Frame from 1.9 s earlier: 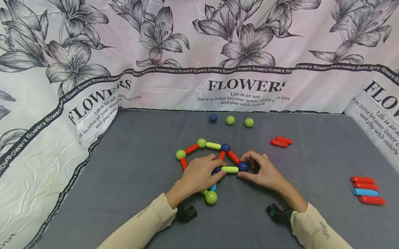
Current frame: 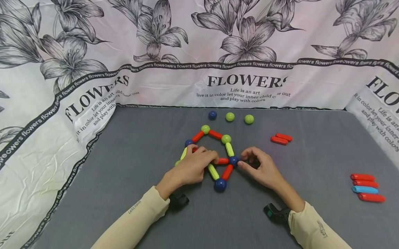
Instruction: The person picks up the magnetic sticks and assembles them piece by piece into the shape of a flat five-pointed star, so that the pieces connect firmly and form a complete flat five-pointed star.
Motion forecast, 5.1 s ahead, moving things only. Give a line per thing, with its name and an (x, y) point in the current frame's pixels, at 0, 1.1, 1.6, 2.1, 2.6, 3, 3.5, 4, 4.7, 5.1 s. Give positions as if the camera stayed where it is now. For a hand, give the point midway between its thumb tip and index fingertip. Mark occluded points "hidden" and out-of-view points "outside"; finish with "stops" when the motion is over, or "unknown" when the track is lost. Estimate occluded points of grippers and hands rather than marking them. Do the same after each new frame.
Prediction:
partly built magnetic star frame: (206, 155) (202, 159) (202, 161) (202, 161) (201, 161) (202, 161) (202, 161) (203, 162) (201, 160) (199, 158)
red magnetic stick: (279, 140) (279, 140) (280, 140) (275, 144) (261, 151) (260, 153) (245, 159) (240, 161) (234, 155) (234, 155)
red magnetic stick: (284, 137) (284, 137) (284, 136) (276, 140) (260, 146) (257, 145) (257, 145) (257, 145) (254, 148) (240, 157)
left hand: (213, 163) (218, 167) (219, 169) (219, 170) (218, 168) (220, 172) (222, 176) (223, 178) (220, 174) (219, 172)
right hand: (243, 160) (244, 159) (281, 137) (275, 141) (260, 150) (261, 154) (244, 160) (239, 160) (256, 148) (242, 158)

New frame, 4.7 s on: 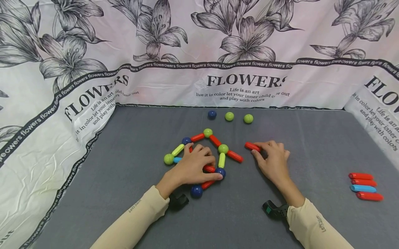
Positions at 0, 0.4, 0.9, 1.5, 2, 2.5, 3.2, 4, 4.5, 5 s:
red magnetic stick: (235, 156) (235, 156) (235, 156) (235, 156) (235, 156) (233, 154) (233, 154) (228, 161) stops
red magnetic stick: (253, 147) (239, 157) (234, 165) (232, 167) (231, 167) (231, 167) (232, 168) (226, 173) stops
left hand: (220, 173) (218, 171) (218, 171) (218, 172) (218, 171) (218, 172) (228, 171) (225, 175) stops
right hand: (255, 147) (241, 158) (237, 165) (236, 167) (235, 167) (240, 158) (239, 156) (233, 165) (233, 166) (240, 153)

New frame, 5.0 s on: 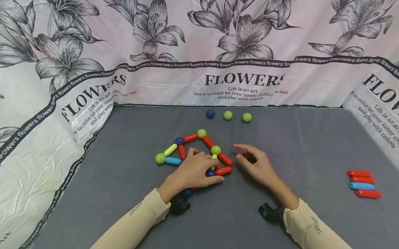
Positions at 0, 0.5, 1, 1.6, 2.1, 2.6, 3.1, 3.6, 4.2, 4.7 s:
green magnetic ball: (247, 118) (247, 118) (247, 118) (245, 122) (244, 132) (243, 143) (242, 154) (238, 162) stops
right hand: (238, 152) (242, 145) (255, 124) (246, 121) (246, 132) (244, 144) (243, 154) (239, 164) stops

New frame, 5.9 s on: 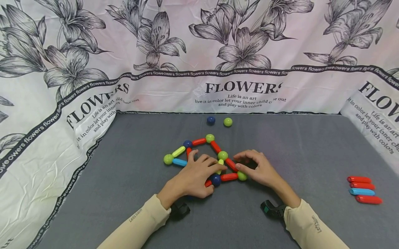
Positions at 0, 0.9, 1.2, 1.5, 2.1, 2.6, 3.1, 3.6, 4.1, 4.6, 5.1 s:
partly built magnetic star frame: (203, 164) (216, 160) (217, 160) (217, 159) (217, 159) (218, 159) (218, 159) (218, 159) (217, 159) (210, 156) (209, 157)
red magnetic stick: (231, 165) (238, 176) (237, 176) (236, 176) (237, 176) (237, 176) (237, 176) (237, 176) (237, 176) (229, 170) (229, 172)
red magnetic stick: (229, 177) (228, 184) (225, 183) (224, 183) (225, 183) (225, 183) (225, 183) (225, 183) (225, 183) (219, 178) (220, 180)
green magnetic ball: (243, 176) (242, 189) (239, 190) (237, 191) (238, 190) (238, 190) (238, 190) (238, 190) (238, 190) (232, 183) (231, 186)
red magnetic stick: (369, 200) (369, 200) (369, 200) (369, 200) (369, 200) (369, 200) (369, 200) (365, 196) (293, 165) (269, 153) (266, 153)
light blue magnetic stick: (362, 192) (362, 192) (362, 192) (362, 192) (362, 192) (362, 192) (362, 192) (360, 189) (289, 159) (266, 148) (265, 148)
pair of red magnetic sticks: (361, 183) (361, 183) (361, 183) (361, 183) (361, 183) (361, 183) (361, 183) (358, 180) (288, 152) (265, 141) (266, 142)
left hand: (223, 176) (221, 171) (217, 167) (215, 166) (226, 171) stops
right hand: (239, 162) (239, 161) (240, 161) (240, 162) (240, 161) (272, 160) (353, 181) (357, 185) (289, 157) (268, 144) (271, 150)

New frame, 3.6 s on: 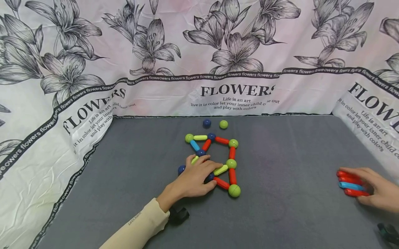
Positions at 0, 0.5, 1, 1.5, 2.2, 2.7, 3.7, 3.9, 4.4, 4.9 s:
partly built magnetic star frame: (214, 160) (213, 161) (206, 157) (205, 158) (201, 163) (201, 163) (206, 169) stops
red magnetic stick: (233, 176) (233, 176) (225, 171) (225, 173) (217, 180) (217, 180) (221, 188) stops
red magnetic stick: (222, 183) (222, 183) (216, 179) (216, 181) (207, 188) (207, 188) (210, 196) stops
green magnetic ball: (234, 191) (234, 191) (228, 184) (227, 186) (217, 195) (217, 195) (220, 203) stops
red magnetic stick: (357, 193) (286, 164) (263, 153) (260, 153) (260, 155) (256, 155) (243, 160) (241, 161) stops
light blue magnetic stick: (352, 186) (283, 159) (260, 148) stops
pair of red magnetic sticks: (350, 177) (282, 152) (260, 142) stops
right hand: (349, 182) (283, 157) (262, 145) (265, 151) (261, 157) (256, 157) (244, 163) (242, 163) stops

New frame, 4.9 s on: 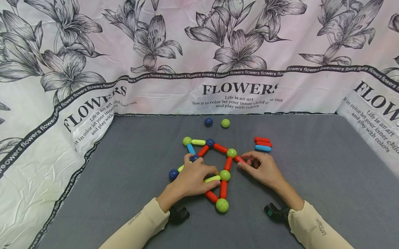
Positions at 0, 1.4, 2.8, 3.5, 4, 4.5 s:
red magnetic stick: (223, 190) (223, 190) (223, 190) (219, 182) stops
green magnetic ball: (222, 205) (222, 205) (222, 205) (219, 197) stops
red magnetic stick: (241, 161) (235, 155) (235, 155) (232, 154) stops
light blue magnetic stick: (263, 148) (253, 150) (233, 167) (231, 163) stops
left hand: (222, 179) (218, 172) (218, 173) (218, 166) (222, 170) (221, 170)
right hand: (243, 161) (254, 150) (234, 166) (238, 158) (236, 163) (235, 163)

